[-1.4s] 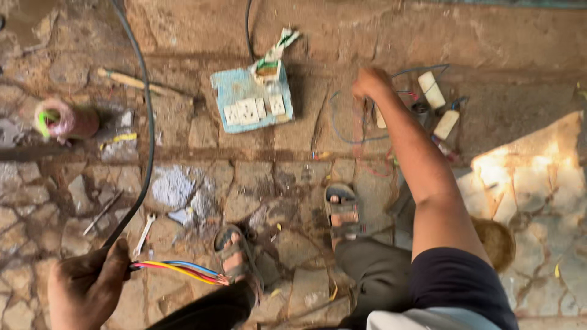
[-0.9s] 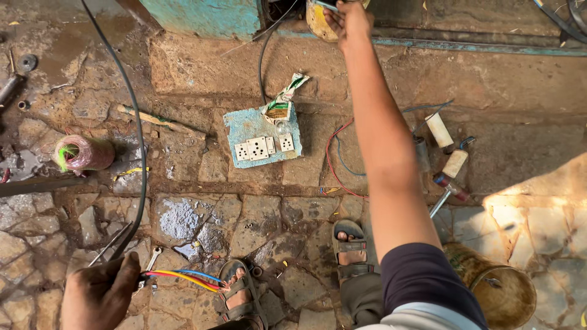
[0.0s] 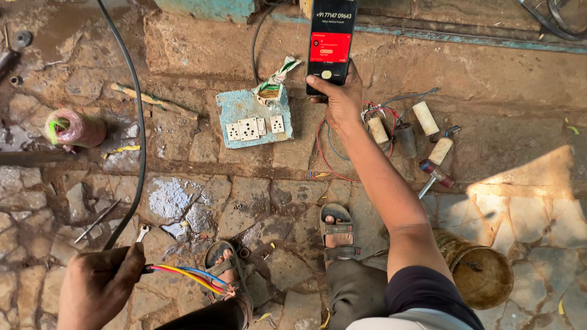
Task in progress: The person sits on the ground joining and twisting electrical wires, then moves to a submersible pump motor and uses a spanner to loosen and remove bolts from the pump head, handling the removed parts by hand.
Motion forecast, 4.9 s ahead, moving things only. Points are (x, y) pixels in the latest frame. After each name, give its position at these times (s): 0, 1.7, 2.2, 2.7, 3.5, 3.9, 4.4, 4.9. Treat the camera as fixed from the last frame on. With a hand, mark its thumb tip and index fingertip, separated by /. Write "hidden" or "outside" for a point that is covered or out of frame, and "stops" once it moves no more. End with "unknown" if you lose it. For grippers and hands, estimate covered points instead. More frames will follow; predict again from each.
black cable with coloured wire ends: (142, 133) hidden (140, 250) (137, 156) stops
silver combination spanner: (141, 237) (141, 237) (141, 237) (143, 242) (59, 277) outside hidden (6, 187)
right hand: (311, 76)/(326, 58) (260, 241)/(253, 227) (228, 222)/(226, 215) (217, 213)/(214, 208) (253, 131)/(256, 102) outside unknown

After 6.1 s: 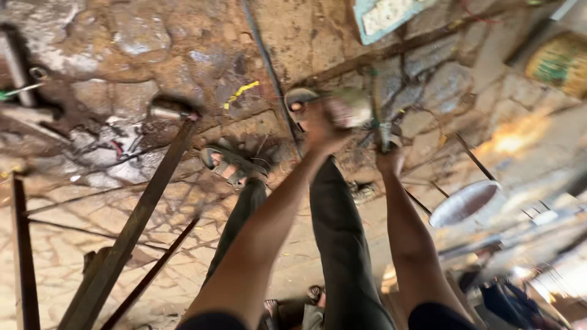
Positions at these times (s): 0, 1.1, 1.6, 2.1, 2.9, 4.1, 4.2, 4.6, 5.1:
silver combination spanner: (385, 136) (219, 193) hidden hidden hidden hidden hidden hidden hidden
pink spool of twine: (349, 109) (256, 155) hidden hidden hidden hidden hidden hidden hidden
left hand: (358, 128)/(331, 86) (145, 188)/(154, 179) unknown
right hand: (372, 136)/(387, 133) (210, 166)/(221, 163) unknown

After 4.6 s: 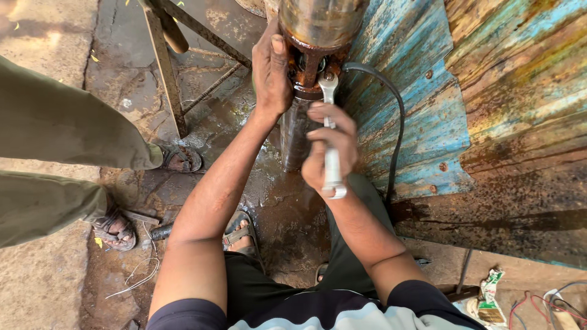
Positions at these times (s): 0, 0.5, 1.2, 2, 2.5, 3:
silver combination spanner: (331, 136) (359, 76) (371, 59) (383, 67) (384, 57) (379, 45)
small metal nut: (328, 77) (327, 77) (333, 69) stops
left hand: (274, 45)/(295, 11) (258, 44)/(294, 12) (284, 72)/(290, 26) (296, 91)/(292, 22) (300, 93)/(292, 25) (294, 93)/(294, 28)
right hand: (325, 142)/(322, 127) (334, 88)/(347, 85) (333, 81)/(346, 67) (336, 74)/(345, 67) (333, 74)/(344, 69) (328, 76)/(341, 67)

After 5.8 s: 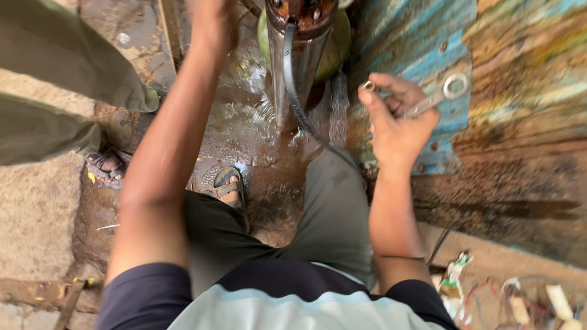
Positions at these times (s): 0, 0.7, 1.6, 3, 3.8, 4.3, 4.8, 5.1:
silver combination spanner: (425, 105) (429, 19) (318, 75) (361, 39) (348, 57) (339, 68) (334, 72) (368, 51)
steel submersible pump: hidden outside (284, 10) (283, 6) stops
small metal nut: hidden hidden (291, 17) hidden (300, 19) (302, 18) (303, 14) (312, 12)
right hand: (358, 91)/(371, 76) outside/(426, 11) (328, 75)/(321, 67) (389, 56)/(373, 43) (370, 53)/(351, 39) (353, 58)/(341, 48) (326, 69)/(325, 58) (369, 44)/(352, 40)

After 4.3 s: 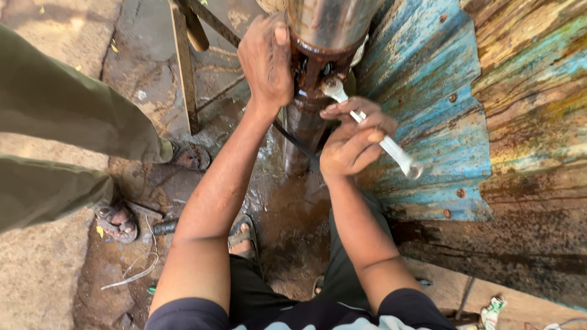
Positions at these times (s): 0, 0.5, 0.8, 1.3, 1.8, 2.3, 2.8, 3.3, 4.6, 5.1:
silver combination spanner: (371, 128) (367, 132) (399, 112) (387, 123) (361, 136) (333, 144) (375, 128) (413, 102) (377, 122) (365, 136)
left hand: (279, 34)/(287, 34) (280, 34)/(285, 36) (279, 33)/(281, 40) (281, 33)/(283, 39) (281, 30)/(284, 34) (275, 37)/(283, 40) (277, 33)/(281, 37) (274, 37)/(278, 47) (277, 34)/(284, 34) (276, 41)/(286, 34)
right hand: (387, 120)/(371, 110) (361, 131)/(355, 118) (401, 108)/(381, 102) (394, 122)/(378, 110) (377, 128)/(367, 110) (339, 133)/(329, 122) (385, 114)/(365, 107) (411, 101)/(390, 101) (383, 107)/(368, 102) (370, 119)/(357, 106)

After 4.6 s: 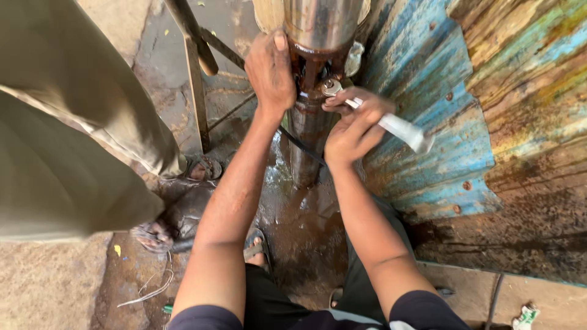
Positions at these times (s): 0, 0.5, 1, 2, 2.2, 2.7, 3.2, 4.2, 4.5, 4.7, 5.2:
silver combination spanner: (377, 116) (366, 130) (384, 84) (348, 136) (389, 87) (395, 111) (392, 113) (376, 121) (372, 134) (379, 83) (400, 106)
right hand: (380, 100)/(366, 98) (370, 112)/(356, 104) (403, 86)/(376, 90) (360, 121)/(351, 111) (400, 95)/(374, 97) (409, 105)/(383, 100) (399, 113)/(377, 104) (397, 106)/(374, 98) (377, 127)/(370, 113) (392, 94)/(374, 93) (396, 106)/(377, 98)

